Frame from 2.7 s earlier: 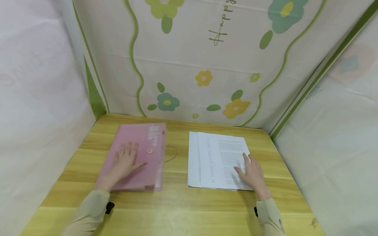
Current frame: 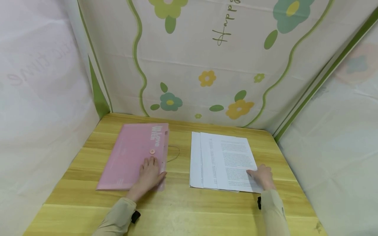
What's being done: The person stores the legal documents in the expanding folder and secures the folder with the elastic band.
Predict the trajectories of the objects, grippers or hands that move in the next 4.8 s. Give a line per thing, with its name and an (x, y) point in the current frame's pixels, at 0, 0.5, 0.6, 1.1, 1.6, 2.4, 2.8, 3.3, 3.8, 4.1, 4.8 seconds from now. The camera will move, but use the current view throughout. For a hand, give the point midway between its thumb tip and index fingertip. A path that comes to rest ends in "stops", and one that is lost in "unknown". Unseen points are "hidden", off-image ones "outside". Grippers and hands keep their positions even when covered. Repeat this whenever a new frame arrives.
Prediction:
sheaf of white printed documents: (227, 162) (227, 162) (227, 162) (228, 162) (229, 162) (232, 162) (234, 161) (236, 159) (232, 159) (231, 158) (224, 156)
left hand: (159, 167) (157, 166) (157, 166) (157, 166) (156, 165) (156, 164) (157, 166) (155, 164) (150, 157) (149, 157) (147, 158)
right hand: (255, 174) (255, 175) (255, 174) (255, 174) (254, 172) (258, 170) (258, 169) (256, 168) (252, 168) (250, 168) (243, 166)

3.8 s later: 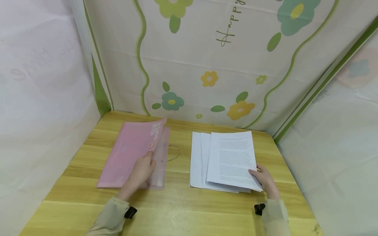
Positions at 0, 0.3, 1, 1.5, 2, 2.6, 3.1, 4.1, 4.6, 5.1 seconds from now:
sheaf of white printed documents: (233, 159) (231, 159) (225, 156) (218, 154) (211, 152) (202, 150) (196, 150) (184, 150) (180, 151) (177, 151)
left hand: (151, 156) (150, 156) (148, 157) (147, 157) (145, 155) stops
right hand: (252, 169) (250, 169) (243, 167) (236, 164) (228, 162) (220, 159) (214, 158) (203, 156) (198, 156) (195, 156)

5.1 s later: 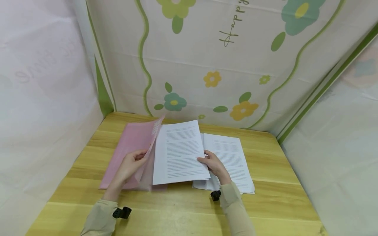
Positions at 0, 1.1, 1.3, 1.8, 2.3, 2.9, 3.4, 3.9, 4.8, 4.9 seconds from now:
sheaf of white printed documents: (180, 151) (175, 152) (174, 152) (174, 150) (171, 150) (167, 152) (169, 150) (166, 152) (163, 151) (162, 151)
right hand: (197, 157) (192, 156) (192, 156) (191, 155) (188, 155) (185, 154) (189, 154) (186, 154) stops

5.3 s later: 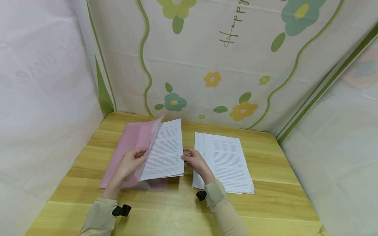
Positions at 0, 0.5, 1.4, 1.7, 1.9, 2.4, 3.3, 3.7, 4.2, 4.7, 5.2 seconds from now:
sheaf of white printed documents: (159, 150) (158, 150) (158, 148) (158, 148) (157, 148) (155, 148) (151, 150) (152, 151) (149, 150) (145, 151) (144, 151)
right hand: (180, 154) (179, 155) (178, 154) (179, 154) (178, 155) (176, 156) (169, 156) (170, 156) (166, 156) (161, 156) (158, 156)

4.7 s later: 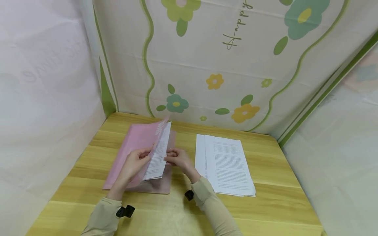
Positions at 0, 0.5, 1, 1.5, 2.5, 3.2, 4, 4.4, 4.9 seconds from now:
right hand: (163, 157) (160, 157) (159, 156) (166, 157) (194, 157) (213, 160) (235, 167) (241, 169) (244, 171)

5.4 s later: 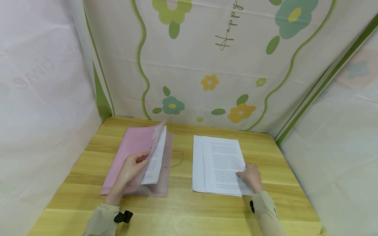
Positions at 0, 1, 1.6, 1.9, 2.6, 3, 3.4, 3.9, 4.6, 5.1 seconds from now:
sheaf of white printed documents: (226, 165) (227, 165) (227, 165) (227, 165) (228, 163) (227, 161) (226, 159) (222, 159) (216, 158) (212, 158)
right hand: (243, 173) (243, 173) (244, 173) (246, 171) (248, 169) (249, 168) (248, 166) (245, 167) (239, 166) (235, 165)

